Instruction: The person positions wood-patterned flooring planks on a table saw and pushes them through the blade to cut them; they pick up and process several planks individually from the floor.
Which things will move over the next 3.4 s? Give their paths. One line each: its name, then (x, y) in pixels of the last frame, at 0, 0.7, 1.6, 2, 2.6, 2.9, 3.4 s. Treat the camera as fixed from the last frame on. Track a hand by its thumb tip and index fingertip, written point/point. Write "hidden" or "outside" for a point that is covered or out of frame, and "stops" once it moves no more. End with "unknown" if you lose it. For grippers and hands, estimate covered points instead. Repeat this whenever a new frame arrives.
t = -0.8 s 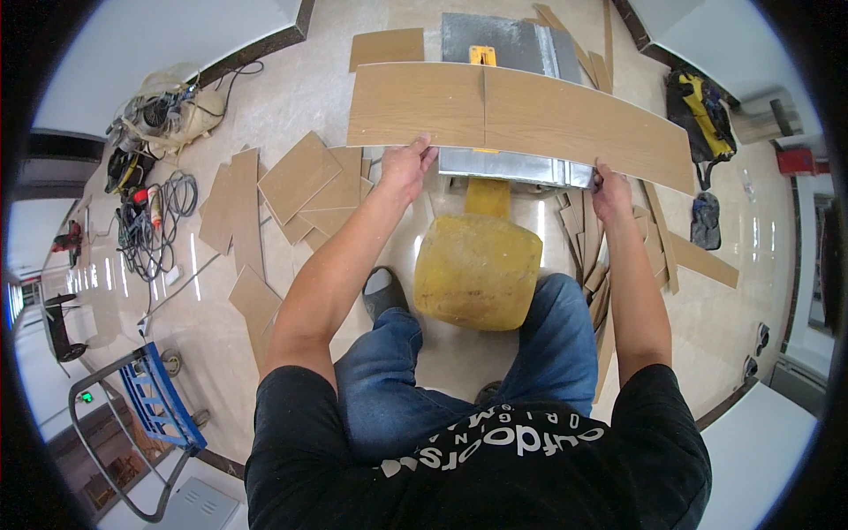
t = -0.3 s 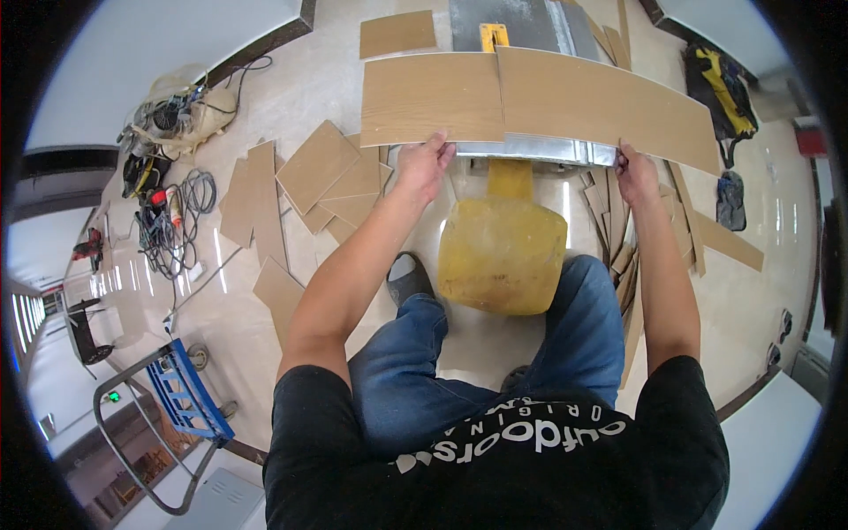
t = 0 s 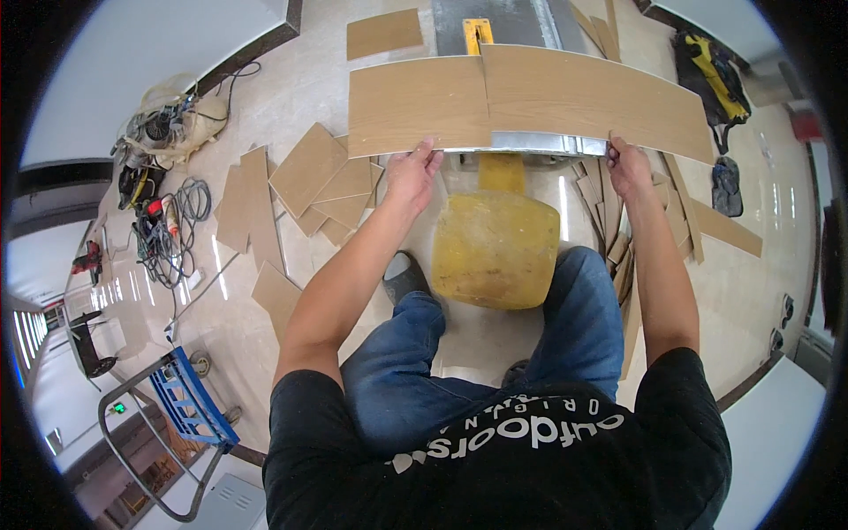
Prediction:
long wood-patterned flooring plank: (599, 95) (633, 161) (235, 237) (303, 229) (332, 304) (344, 296) (506, 250)
short wood-patterned plank offcut: (419, 105) (351, 93) (362, 99) stops
left hand: (426, 138)/(423, 133) (414, 80)/(406, 57) (255, 351)/(249, 353) (312, 349)/(306, 356) (309, 314)/(298, 321) (372, 322)/(359, 313) (275, 293)/(266, 303)
right hand: (611, 133)/(611, 135) (674, 198)/(675, 179) outside outside/(513, 5) (463, 251)/(383, 204) (473, 326)/(460, 304) (575, 335)/(593, 320)

